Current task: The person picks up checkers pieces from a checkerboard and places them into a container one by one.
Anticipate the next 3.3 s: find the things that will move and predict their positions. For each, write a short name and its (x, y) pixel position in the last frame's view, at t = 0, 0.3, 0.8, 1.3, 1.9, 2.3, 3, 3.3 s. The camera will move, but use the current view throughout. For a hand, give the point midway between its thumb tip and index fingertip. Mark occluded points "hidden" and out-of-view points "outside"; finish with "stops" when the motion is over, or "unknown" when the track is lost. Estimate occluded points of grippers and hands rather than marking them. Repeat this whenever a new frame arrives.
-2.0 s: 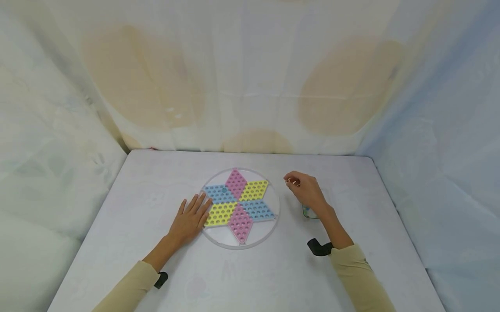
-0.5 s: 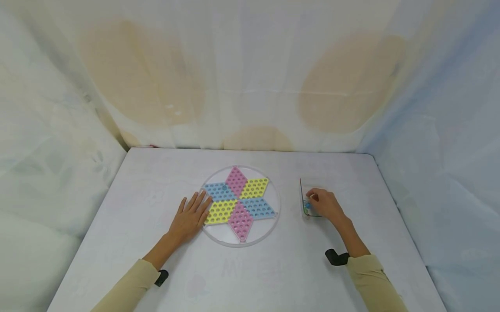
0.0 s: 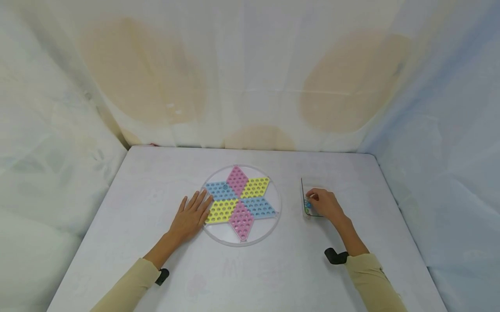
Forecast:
right hand: (312, 198) (312, 198) (314, 193) (303, 189) (284, 187) (276, 188) (262, 189) unknown

